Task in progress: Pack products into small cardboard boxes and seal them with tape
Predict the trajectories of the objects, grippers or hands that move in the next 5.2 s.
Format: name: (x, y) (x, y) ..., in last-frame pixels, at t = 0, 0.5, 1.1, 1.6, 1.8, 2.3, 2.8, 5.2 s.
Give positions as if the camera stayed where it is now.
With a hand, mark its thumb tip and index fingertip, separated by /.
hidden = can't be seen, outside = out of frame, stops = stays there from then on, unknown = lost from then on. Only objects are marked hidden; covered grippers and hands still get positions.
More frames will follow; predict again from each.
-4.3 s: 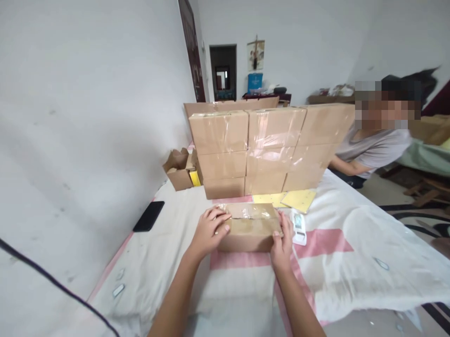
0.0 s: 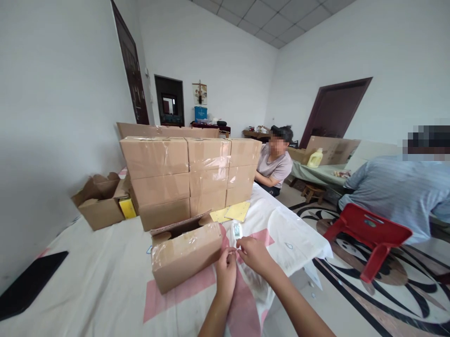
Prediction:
small cardboard box: (186, 254) (186, 254) (189, 241) (188, 238) (188, 240) (189, 240) (188, 242) hidden
left hand: (234, 253)/(238, 253) (215, 252)/(220, 246) (195, 247)/(189, 233) (195, 249)/(190, 233) (196, 249)/(190, 233) (193, 252)/(198, 234) (189, 256)/(198, 238) (124, 262)/(133, 262)
right hand: (242, 251)/(238, 253) (237, 236)/(236, 240) (197, 229)/(198, 235) (196, 224)/(199, 230) (194, 228)/(197, 233) (195, 229)/(199, 232) (197, 230)/(199, 231) unknown

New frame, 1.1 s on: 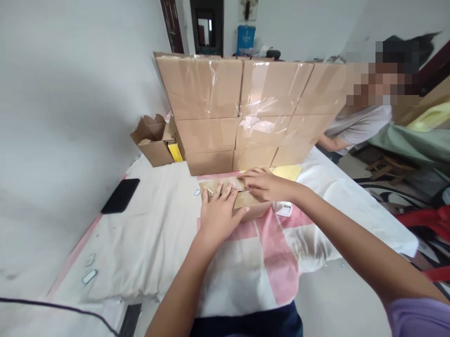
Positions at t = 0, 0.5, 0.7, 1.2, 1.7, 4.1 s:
left hand: (246, 207)/(238, 190) (245, 208)/(238, 190) (246, 208)/(238, 190) (242, 210)/(248, 194) (238, 212)/(247, 197) (181, 204)/(187, 205)

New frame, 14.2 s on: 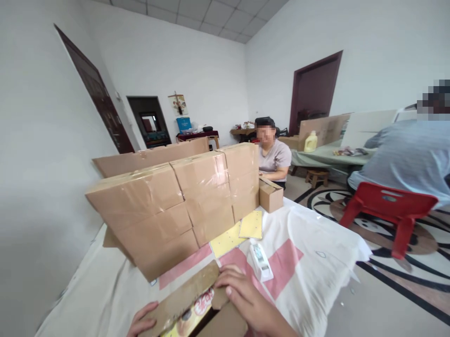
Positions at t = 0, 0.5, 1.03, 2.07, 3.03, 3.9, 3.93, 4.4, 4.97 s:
small cardboard box with glossy taped flaps: (197, 311) (194, 314) (188, 325) (187, 332) stops
right hand: (228, 290)/(216, 290) (225, 300)/(224, 277) (223, 287)/(217, 274) (222, 281)/(219, 279) (270, 242)/(266, 242) (264, 248)/(257, 245) stops

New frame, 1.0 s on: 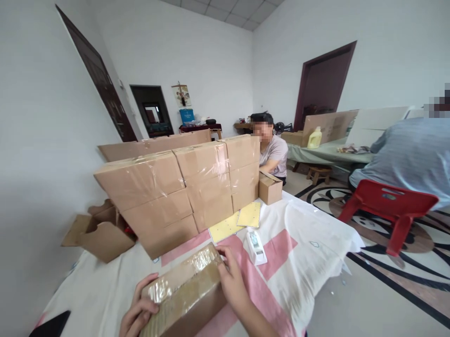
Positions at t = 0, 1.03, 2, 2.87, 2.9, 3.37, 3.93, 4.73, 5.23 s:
left hand: (150, 306)/(152, 318) (142, 316)/(147, 295) (198, 324)/(199, 319) (257, 243)/(256, 251) (256, 241)/(255, 251) (264, 254)/(257, 264) (267, 260)/(260, 272) (268, 260)/(265, 271) unknown
right hand: (219, 265)/(214, 254) (219, 260)/(216, 258) (266, 230)/(262, 230) (260, 235)/(254, 232) stops

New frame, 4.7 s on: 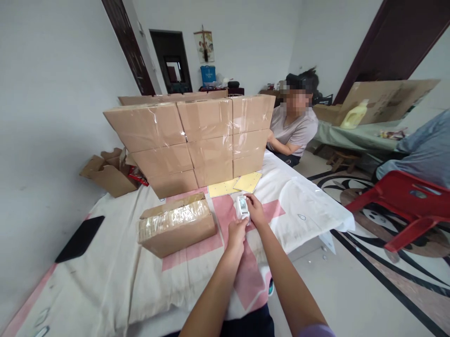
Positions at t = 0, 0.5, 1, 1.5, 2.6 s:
right hand: (247, 199)/(244, 196) (248, 199)/(244, 197) (248, 190)/(244, 189) (202, 211)/(202, 215) (187, 207)/(189, 208)

